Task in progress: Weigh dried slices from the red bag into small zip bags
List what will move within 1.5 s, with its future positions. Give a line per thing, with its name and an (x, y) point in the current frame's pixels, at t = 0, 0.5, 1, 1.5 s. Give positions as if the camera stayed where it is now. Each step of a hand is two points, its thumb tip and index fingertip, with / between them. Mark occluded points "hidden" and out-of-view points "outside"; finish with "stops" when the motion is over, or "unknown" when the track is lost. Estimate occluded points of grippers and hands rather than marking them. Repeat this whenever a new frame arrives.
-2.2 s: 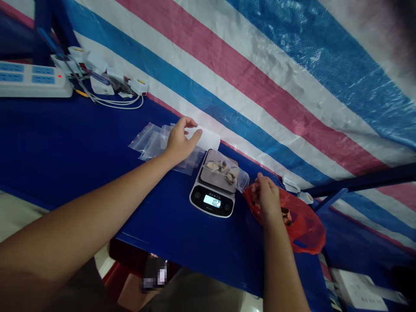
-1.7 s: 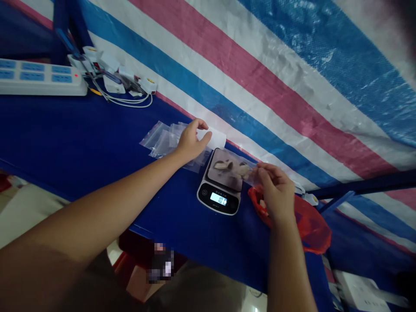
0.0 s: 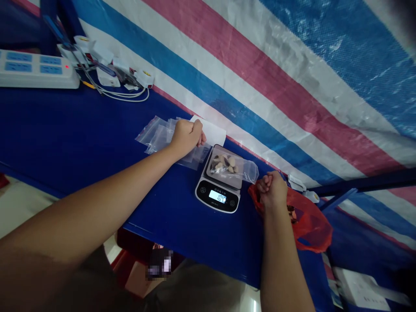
left hand: (204, 120)/(201, 140) (209, 120)/(204, 126) (255, 159)/(260, 161) unknown
right hand: (268, 170)/(272, 181) (268, 163)/(264, 171) (257, 165)/(264, 180) (255, 165)/(264, 179)

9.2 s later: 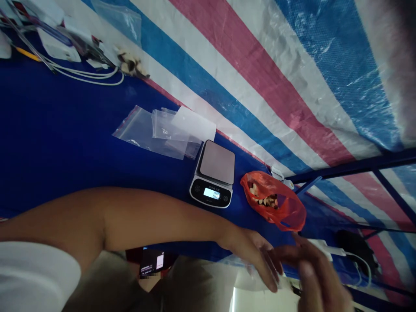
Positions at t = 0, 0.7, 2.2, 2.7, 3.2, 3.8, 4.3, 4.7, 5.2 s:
small clear zip bag: (246, 270) (241, 273) (238, 272) (239, 272) (246, 264) (243, 264) (243, 264) (243, 262) (247, 256)
handful of dried slices: hidden hidden (265, 184) (272, 181) (273, 201) (276, 238) (270, 237) (266, 236) (265, 230)
left hand: (274, 308)/(279, 279) (259, 295)/(276, 278) (259, 290)/(276, 273) (263, 289)/(275, 273) (262, 282)/(278, 261) (264, 283)/(275, 267) (263, 283)/(273, 269) (264, 281)/(271, 264) (267, 271)/(274, 252)
right hand: (292, 253)/(289, 231) (262, 190)/(263, 183) (264, 175)/(266, 178) (265, 175)/(269, 178) unknown

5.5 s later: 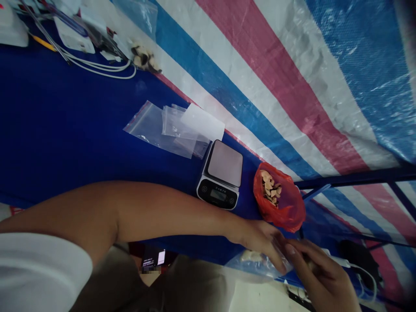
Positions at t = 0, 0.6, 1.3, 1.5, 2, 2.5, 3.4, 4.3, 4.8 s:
small clear zip bag: (256, 263) (254, 259) (252, 254) (264, 228) (233, 161) stops
handful of dried slices: (253, 257) (248, 257) (242, 259) (253, 233) (228, 156) stops
right hand: (286, 253)/(281, 245) (288, 230)/(276, 230) (280, 250)/(278, 244) (303, 222)/(298, 220) (261, 178)/(255, 181) (261, 187)/(258, 187) (258, 191)/(256, 182) (270, 190)/(265, 188) (262, 176)/(264, 178)

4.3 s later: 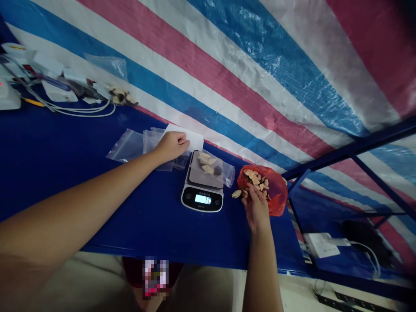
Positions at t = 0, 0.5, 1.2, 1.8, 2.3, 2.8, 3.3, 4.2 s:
dark-edged dried slice: hidden (236, 179) (232, 173) (214, 175) stops
left hand: (187, 144)/(176, 143) (196, 150)/(183, 151) (199, 154)/(186, 154) (200, 154)/(186, 154) (190, 133)/(181, 141) (190, 134)/(180, 141) (192, 138)/(183, 143) (195, 141)/(186, 146)
right hand: (250, 186)/(248, 185) (240, 174)/(245, 176) (235, 171)/(238, 176) (244, 172)/(238, 174) (242, 177)/(247, 191) (233, 184)/(235, 191) (233, 180)/(237, 185) (231, 207)/(227, 201)

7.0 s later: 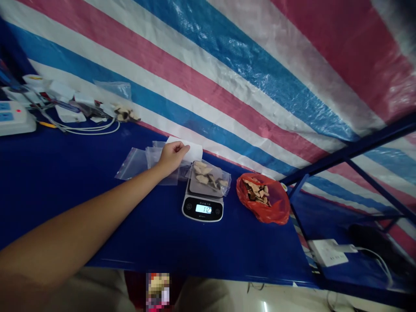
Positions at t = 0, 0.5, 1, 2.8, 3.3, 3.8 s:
thin dark dried slice: hidden hidden hidden hidden (240, 190) (227, 183)
left hand: (190, 147)/(182, 155) (194, 151)/(184, 158) (197, 154)/(187, 160) (203, 160)/(202, 160) (199, 158)/(197, 159) (202, 164)/(200, 164)

